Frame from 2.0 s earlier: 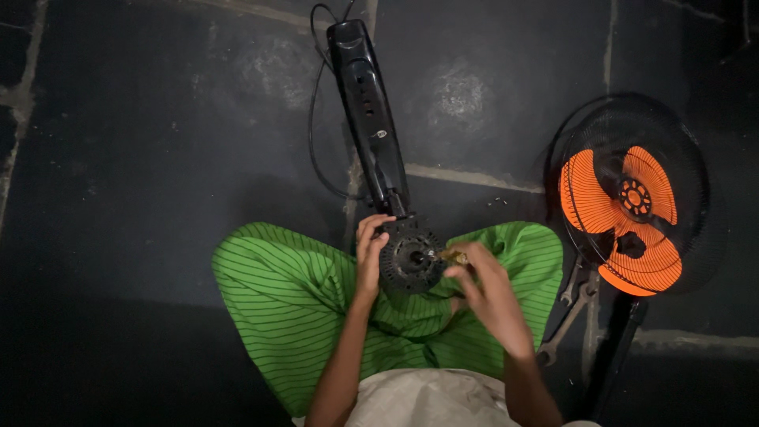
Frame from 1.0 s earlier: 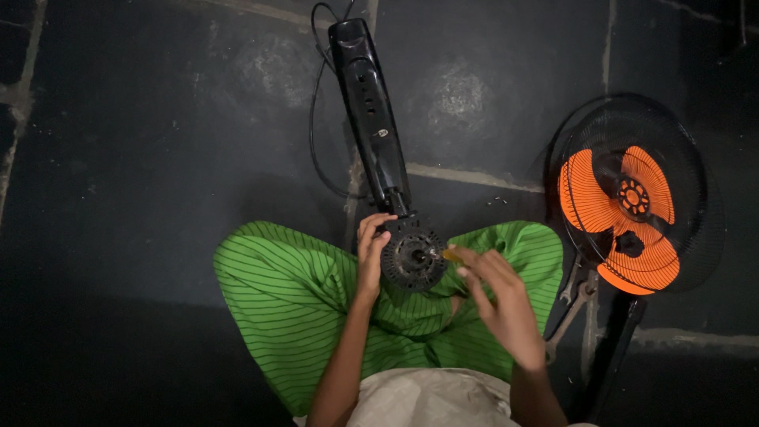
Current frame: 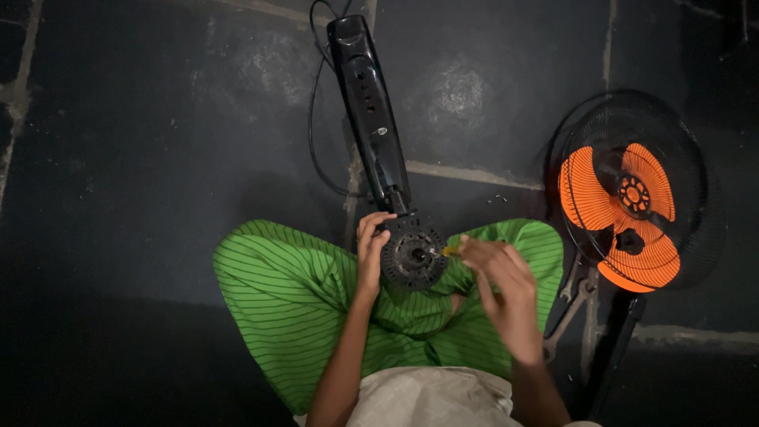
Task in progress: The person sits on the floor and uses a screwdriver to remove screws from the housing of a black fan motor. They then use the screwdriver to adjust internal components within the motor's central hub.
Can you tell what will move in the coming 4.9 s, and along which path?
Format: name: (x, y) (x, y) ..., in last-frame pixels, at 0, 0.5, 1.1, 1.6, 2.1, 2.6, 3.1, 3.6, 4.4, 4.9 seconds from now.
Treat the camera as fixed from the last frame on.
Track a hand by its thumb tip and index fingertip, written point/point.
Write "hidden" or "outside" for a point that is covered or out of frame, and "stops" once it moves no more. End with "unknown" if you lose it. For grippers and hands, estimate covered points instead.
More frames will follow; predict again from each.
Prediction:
yellow-handled screwdriver: (452, 251) (454, 252) (459, 249) (456, 250) (452, 250) (452, 251) (447, 255) (490, 262) (488, 279) (486, 279)
left hand: (387, 233)/(394, 219) (386, 234)/(393, 219) (386, 233)/(393, 220) (385, 234)/(393, 220) (384, 235)/(390, 220) (383, 235)/(390, 220) (383, 235)/(390, 221) (418, 242)/(422, 236) (425, 249)/(421, 247) (434, 260)/(431, 251)
right hand: (476, 266)/(465, 252) (474, 267)/(465, 252) (479, 254)/(477, 239) (480, 267)/(466, 246) (471, 264)/(465, 244) (468, 270)/(462, 253) (457, 276)/(449, 263) (531, 268)/(531, 279) (516, 285)/(520, 285) (515, 285)/(515, 285)

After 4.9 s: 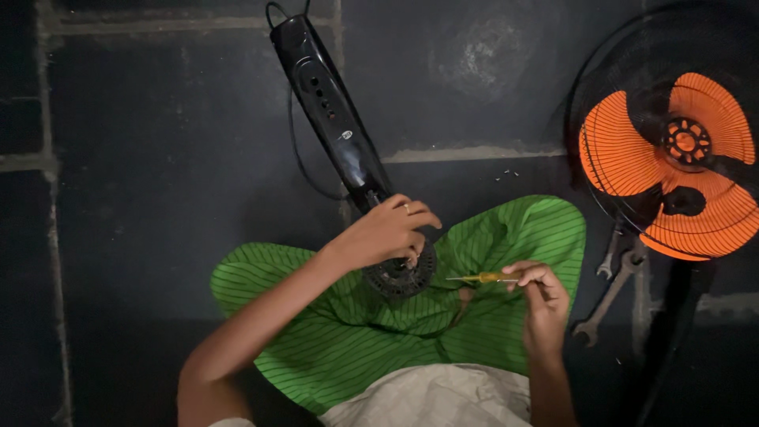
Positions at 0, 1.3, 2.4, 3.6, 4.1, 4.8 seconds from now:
yellow-handled screwdriver: (487, 278) (483, 262) (481, 271) (428, 253) (437, 245) (427, 252)
left hand: (415, 265)/(412, 255) (403, 252)/(401, 249) (330, 205)/(331, 189) (299, 199)/(307, 189) stops
right hand: (523, 282)/(520, 283) (515, 274)/(512, 272) (513, 259)/(511, 248) (455, 257)/(448, 247) (453, 244)/(464, 232) (455, 264)/(426, 244)

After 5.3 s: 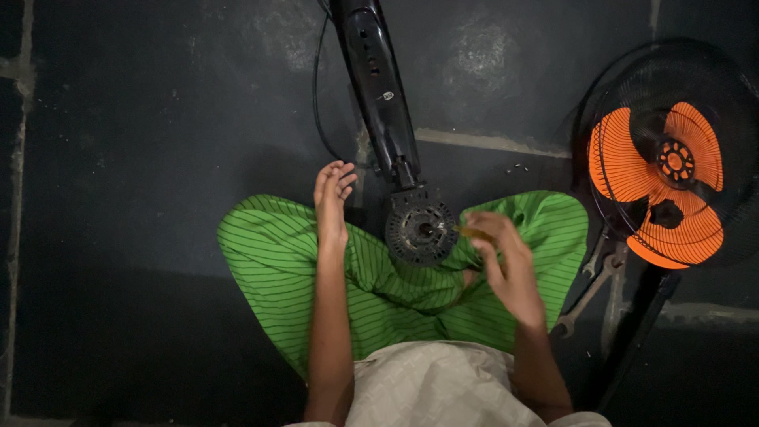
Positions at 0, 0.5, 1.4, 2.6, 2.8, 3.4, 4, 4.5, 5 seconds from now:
right hand: (479, 235)/(470, 225) (460, 233)/(465, 225) (462, 229)/(474, 226) (476, 247)/(463, 228) (473, 243)/(469, 220) (497, 252)/(471, 220) (464, 242)/(476, 230) stops

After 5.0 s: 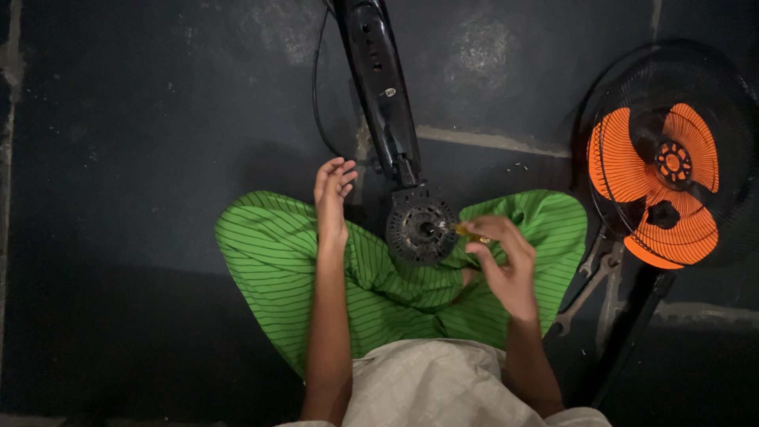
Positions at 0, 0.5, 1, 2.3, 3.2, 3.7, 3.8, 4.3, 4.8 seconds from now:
right hand: (468, 242)/(472, 227) (460, 252)/(473, 241) (467, 241)/(466, 234) (466, 236)/(479, 227) (466, 236)/(475, 218) (479, 234)/(475, 208) (473, 234)/(473, 224) (452, 244)/(454, 233) (453, 244)/(464, 229)

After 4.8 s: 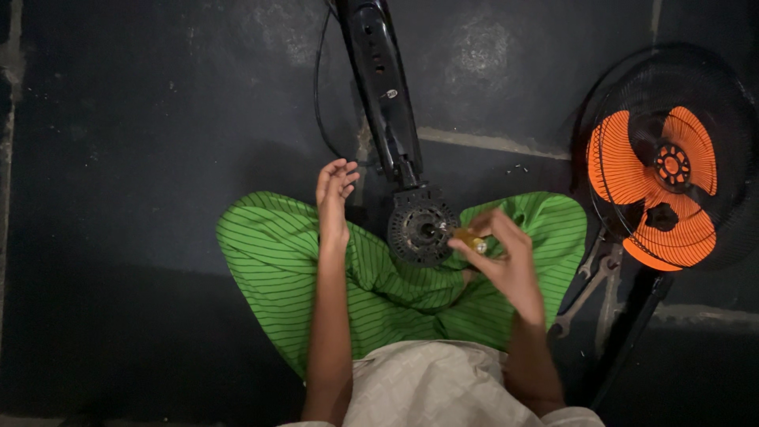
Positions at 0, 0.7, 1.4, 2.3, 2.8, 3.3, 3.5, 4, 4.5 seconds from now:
left hand: (338, 173)/(344, 161) (338, 174)/(343, 161) (337, 175)/(343, 162) (462, 236)/(455, 218) (454, 250)/(457, 220) (453, 232)/(461, 222) (451, 245)/(451, 219) (452, 234)/(453, 226) (455, 242)/(459, 222)
right hand: (454, 245)/(465, 230) (488, 252)/(472, 242) (484, 246)/(464, 230) (448, 235)/(484, 235) (451, 244)/(481, 244) (469, 244)/(464, 227) (458, 245)/(480, 239) (459, 249)/(464, 236) (443, 242)/(487, 241)

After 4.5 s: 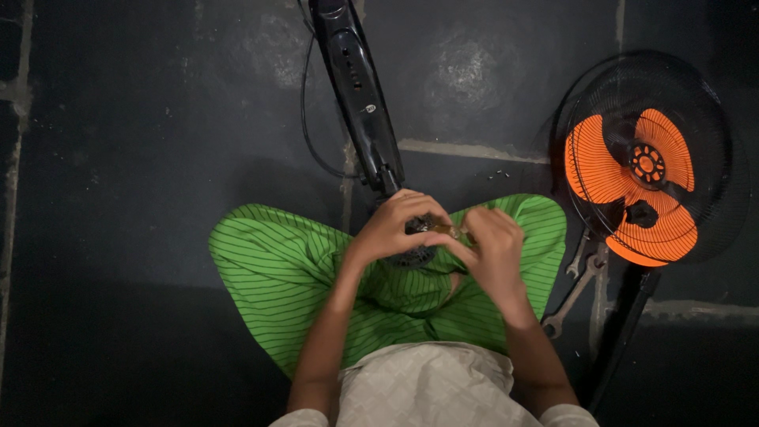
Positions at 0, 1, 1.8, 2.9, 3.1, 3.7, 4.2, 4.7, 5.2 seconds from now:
right hand: (428, 242)/(471, 238) (442, 255)/(455, 219) (435, 252)/(456, 218) (449, 241)/(449, 226) (456, 229)/(455, 216) (460, 234)/(454, 217) (448, 238)/(453, 213) (447, 221)/(474, 238) (443, 236)/(454, 218)

